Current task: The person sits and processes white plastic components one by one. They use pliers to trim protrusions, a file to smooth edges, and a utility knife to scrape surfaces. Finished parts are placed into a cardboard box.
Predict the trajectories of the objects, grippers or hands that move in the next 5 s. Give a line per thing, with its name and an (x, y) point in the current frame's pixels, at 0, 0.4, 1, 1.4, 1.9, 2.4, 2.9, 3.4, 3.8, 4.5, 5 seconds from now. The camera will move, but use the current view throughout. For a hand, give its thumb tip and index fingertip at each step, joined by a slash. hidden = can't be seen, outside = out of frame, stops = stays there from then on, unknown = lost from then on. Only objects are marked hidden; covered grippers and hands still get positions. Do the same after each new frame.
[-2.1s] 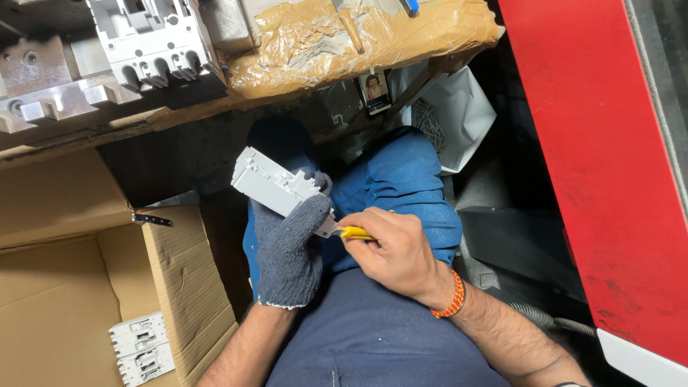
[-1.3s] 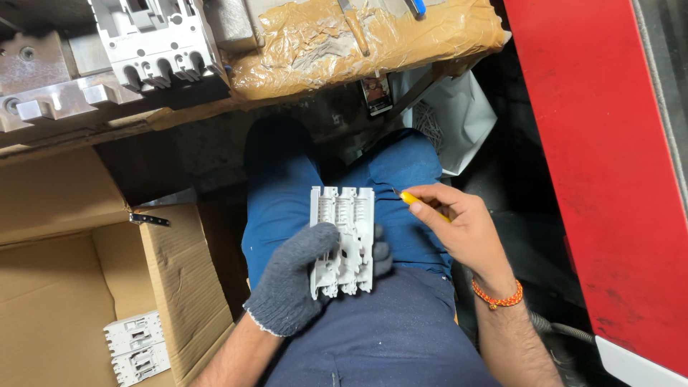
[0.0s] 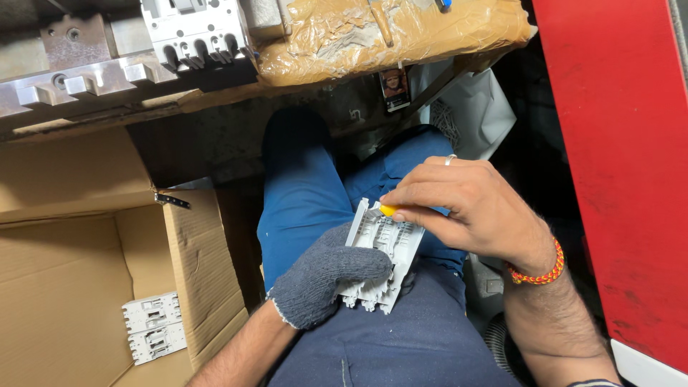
white plastic breaker housing: (378, 254) (375, 255) (373, 252) (368, 243) (363, 247) (363, 250) (347, 230) (336, 258) (339, 256) (346, 265) (339, 257)
yellow utility knife: (396, 212) (434, 152) (421, 204) (444, 182) (418, 202) (424, 169) (421, 194) (383, 246) (367, 247) (372, 254) (366, 245)
left hand: (376, 255)/(383, 237) (376, 256)/(393, 238) (374, 253)/(388, 232) (367, 235)/(384, 222) (358, 246)/(362, 235) (363, 249)/(375, 237) (315, 205)/(363, 206) (336, 231)/(348, 230) (343, 229)/(351, 226) (359, 249)/(369, 233) (342, 224)/(349, 227)
right hand: (399, 217)/(389, 201) (415, 161)/(417, 146) (426, 207)/(417, 195) (430, 178)/(427, 166) (422, 209)/(406, 193) (415, 180)/(411, 165) (422, 194)/(410, 184) (389, 249)/(375, 235) (384, 254)/(364, 238) (378, 260)/(368, 248) (374, 252)/(368, 241)

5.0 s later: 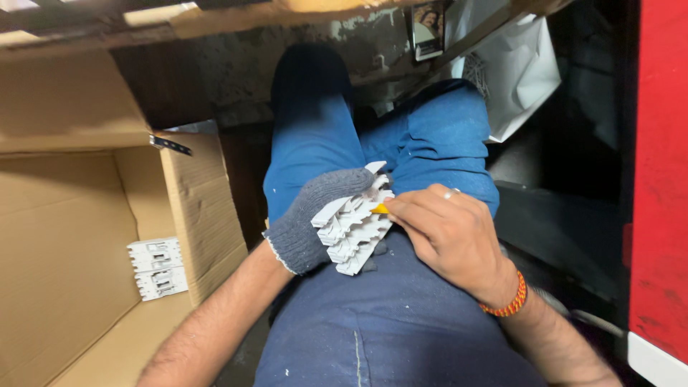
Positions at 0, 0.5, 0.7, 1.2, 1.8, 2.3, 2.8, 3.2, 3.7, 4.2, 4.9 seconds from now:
white plastic breaker housing: (354, 220) (342, 181) (328, 164) (326, 180) (332, 185) (327, 166) (339, 169) (334, 168) (336, 174) (73, 14) outside
yellow utility knife: (386, 210) (423, 199) (414, 219) (382, 188) (390, 201) (413, 194) outside outside outside stops
left hand: (360, 185)/(368, 189) (328, 173)/(361, 131) (299, 163)/(335, 110) (370, 215)/(354, 159) (369, 213)/(357, 158) (291, 138)/(331, 116) (311, 128)/(357, 114) (308, 123)/(353, 108) (312, 129)/(353, 118) (117, 5)/outside outside
right hand: (395, 216)/(390, 204) (428, 212)/(418, 192) (413, 227)/(409, 206) (387, 213)/(390, 195) (387, 217)/(385, 203) (410, 205)/(406, 188) (516, 37)/outside outside (384, 151)/(380, 150) (384, 142)/(380, 147) (390, 143)/(383, 145)

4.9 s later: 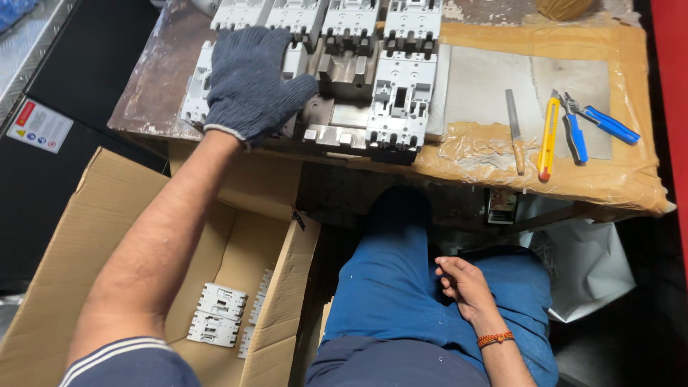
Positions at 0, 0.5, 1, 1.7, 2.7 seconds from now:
white plastic breaker housing: (402, 100) (402, 100) (432, 98) (210, 271) hidden
left hand: (312, 82)/(281, 45) (348, 81)/(301, 12) (433, 77)/(407, 105) (222, 272)/(213, 270) (280, 226)/(278, 228)
right hand: (443, 261)/(436, 261) (442, 260)/(437, 262) (447, 265)/(440, 264) (438, 257)/(437, 260) (436, 276)/(431, 278)

